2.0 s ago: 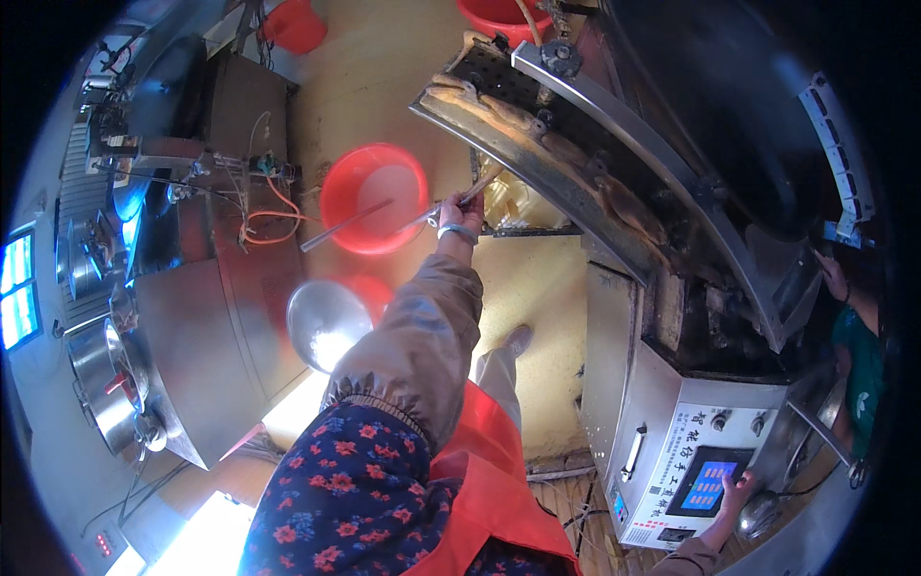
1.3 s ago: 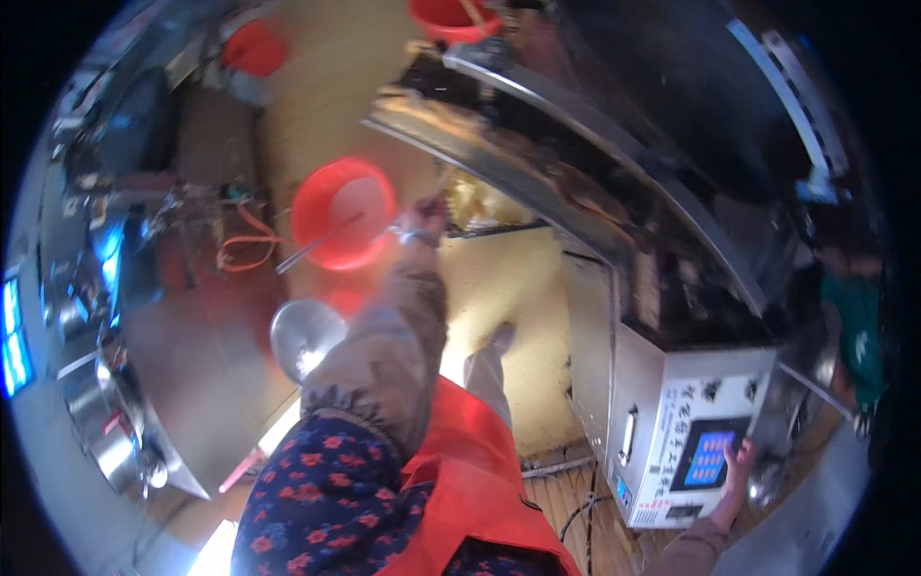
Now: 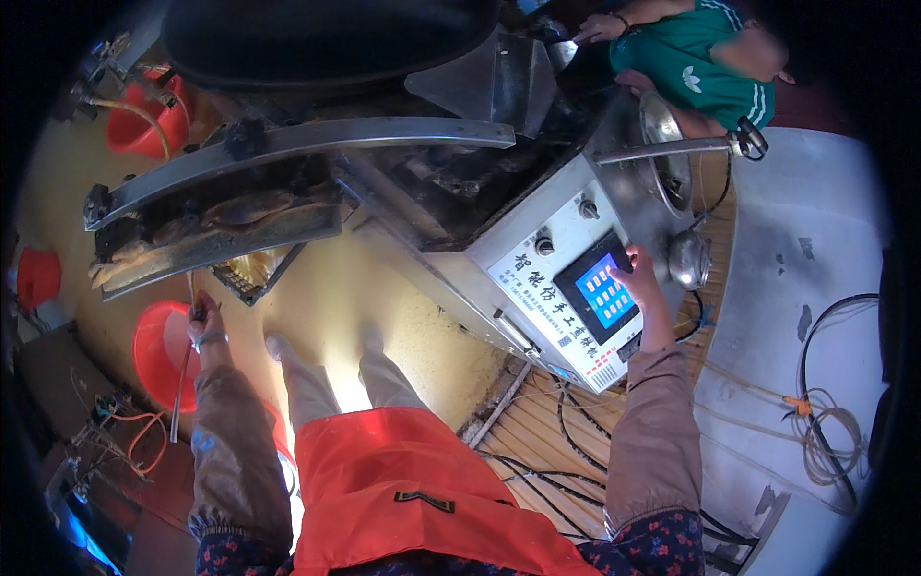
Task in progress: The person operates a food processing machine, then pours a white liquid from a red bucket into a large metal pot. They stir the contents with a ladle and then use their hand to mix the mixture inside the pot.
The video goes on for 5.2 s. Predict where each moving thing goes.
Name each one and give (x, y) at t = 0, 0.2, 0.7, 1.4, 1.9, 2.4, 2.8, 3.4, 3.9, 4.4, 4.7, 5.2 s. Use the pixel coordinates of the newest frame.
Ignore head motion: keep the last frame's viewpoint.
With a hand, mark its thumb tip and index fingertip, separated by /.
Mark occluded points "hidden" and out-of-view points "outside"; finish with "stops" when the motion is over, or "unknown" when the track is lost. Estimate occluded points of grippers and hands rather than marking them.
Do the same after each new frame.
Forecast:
metal pipe nozzle on a yellow hose: (193, 333) (194, 340) (203, 344) (201, 346) (179, 362) (138, 383) (134, 381) (146, 343) (134, 335) (58, 343) hidden hidden
left hand: (191, 305)/(190, 299) (196, 302)/(195, 296) (202, 299)/(204, 296) (203, 302)/(204, 298) (176, 316)/(178, 314) (151, 320)/(152, 317) (130, 355)/(134, 341) (182, 362)/(193, 356) (167, 385)/(167, 379) (64, 434)/(64, 420) unknown
right hand: (611, 272)/(629, 250) (612, 272)/(629, 249) (628, 264)/(638, 244) (622, 265)/(634, 245) (499, 318)/(501, 304) (122, 357)/(114, 344) (138, 334)/(144, 324) (71, 296)/(75, 295) (68, 258)/(69, 263) (72, 209)/(67, 213) (45, 239)/(51, 227) (27, 225)/(37, 213)

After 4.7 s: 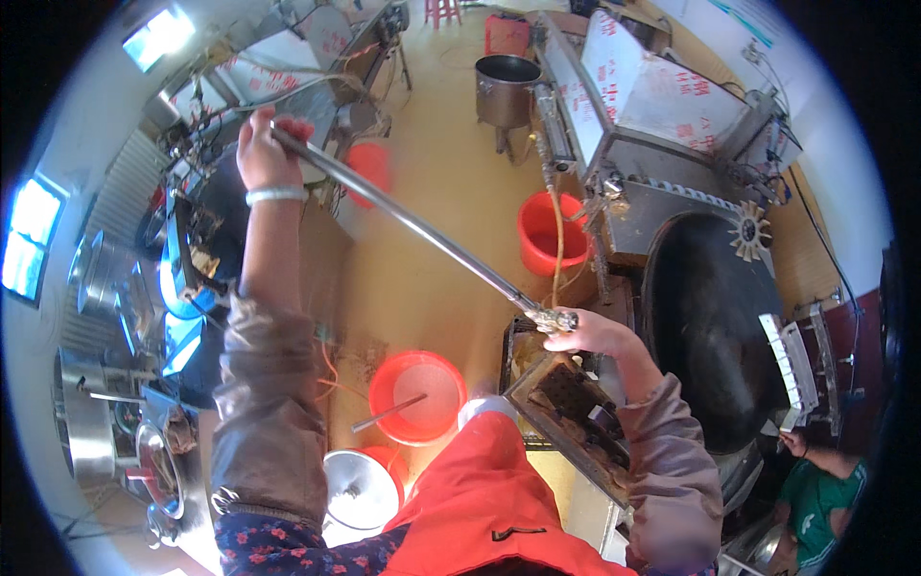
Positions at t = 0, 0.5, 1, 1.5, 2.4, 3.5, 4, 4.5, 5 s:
metal pipe nozzle on a yellow hose: (410, 220) (531, 123) (495, 99) (551, 152) (494, 138) (501, 134) (511, 159) (523, 186) (527, 184)
left hand: (260, 117)/(273, 114) outside (570, 60)/(571, 68) (499, 133)/(521, 119) (470, 158)/(473, 158) (473, 159)/(472, 158) (468, 165)/(469, 165) (469, 174)/(469, 173) (469, 176)/(468, 175)
right hand: (548, 346)/(546, 332) (526, 285)/(520, 270) (493, 122)/(505, 122) (536, 133)/(529, 132) (611, 213)/(620, 202) (614, 228)/(620, 212) (613, 230)/(624, 227) (614, 221)/(623, 224) (607, 212)/(634, 201)

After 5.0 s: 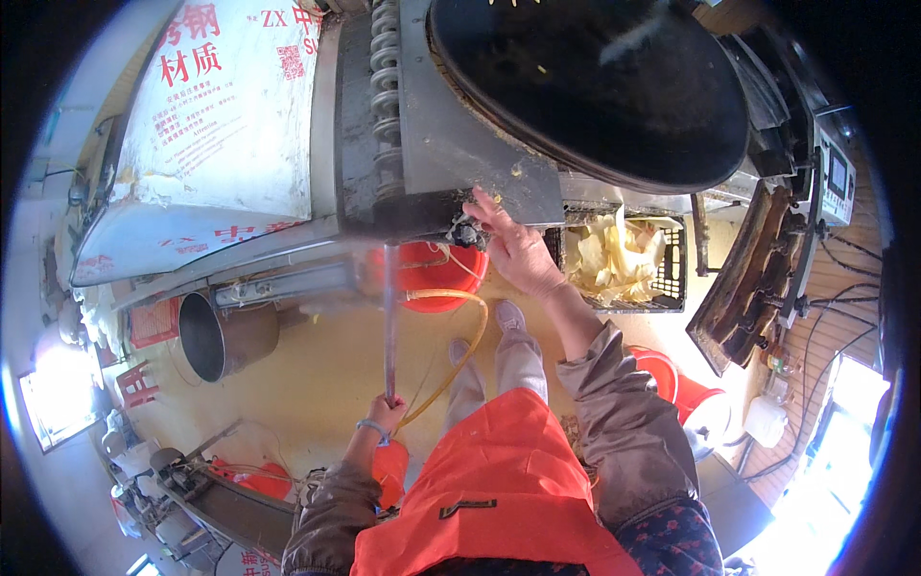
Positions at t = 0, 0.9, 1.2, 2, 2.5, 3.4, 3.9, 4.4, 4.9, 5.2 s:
metal pipe nozzle on a yellow hose: (390, 320) (412, 323) (431, 309) (449, 300) (460, 301) (396, 337) (401, 319) (421, 281) (489, 201) (511, 208)
left hand: (404, 407)/(401, 407) (407, 408)/(404, 408) (410, 397)/(406, 397) (412, 388)/(407, 384) (414, 387)/(409, 385) (354, 425)/(351, 417) (345, 414)/(344, 410) (361, 376)/(357, 379) (414, 292)/(414, 298) (403, 293)/(407, 261)
right hand: (501, 240)/(481, 188) (548, 259)/(536, 223) (541, 249)/(535, 227) (522, 259)/(523, 238) (466, 264)/(495, 234) (447, 254)/(500, 231) (458, 247)/(510, 221) (469, 255)/(512, 214) (557, 379)/(590, 352) (594, 450)/(603, 440)

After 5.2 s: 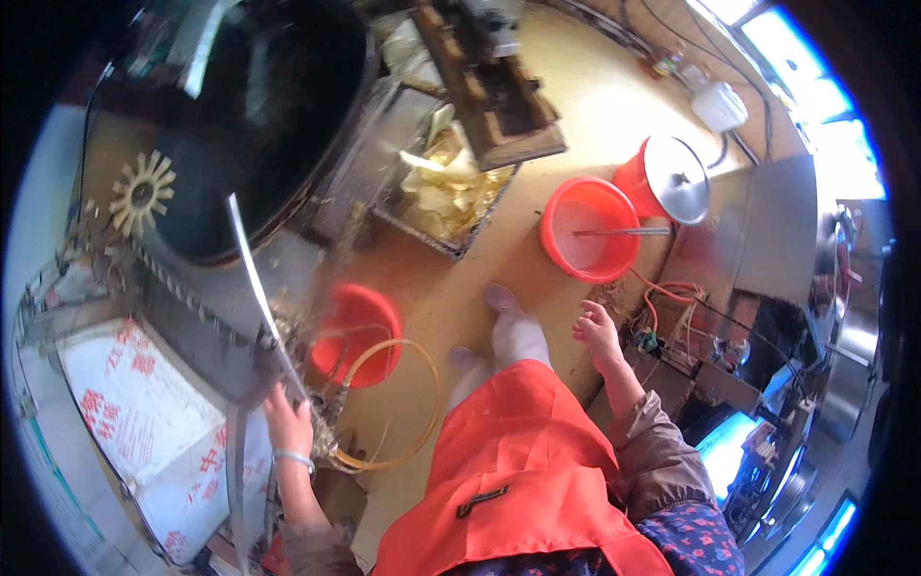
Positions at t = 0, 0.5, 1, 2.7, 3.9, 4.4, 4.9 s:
metal pipe nozzle on a yellow hose: (265, 302) (278, 252) (278, 252) (278, 252) hidden hidden hidden
red bucket of white liquid: (590, 230) (590, 230) (566, 253) (670, 171) (730, 19) (790, 80) (832, 145)
long-handled metal ladle: (620, 232) (620, 232) (620, 232) (644, 223) (745, 55) (800, 101) (833, 156)
left hand: (303, 396)/(284, 380) (518, 311)/(513, 305) (523, 231)/(522, 236) (679, 171)/(673, 173) (741, 21)/(735, 15) (798, 79)/(794, 74) (839, 158)/(838, 157)
right hand: (577, 319)/(578, 302) (602, 271)/(600, 268) (568, 258)/(569, 259) (654, 255)/(651, 259) (769, 94)/(769, 91) (805, 107)/(800, 109) (832, 154)/(832, 159)

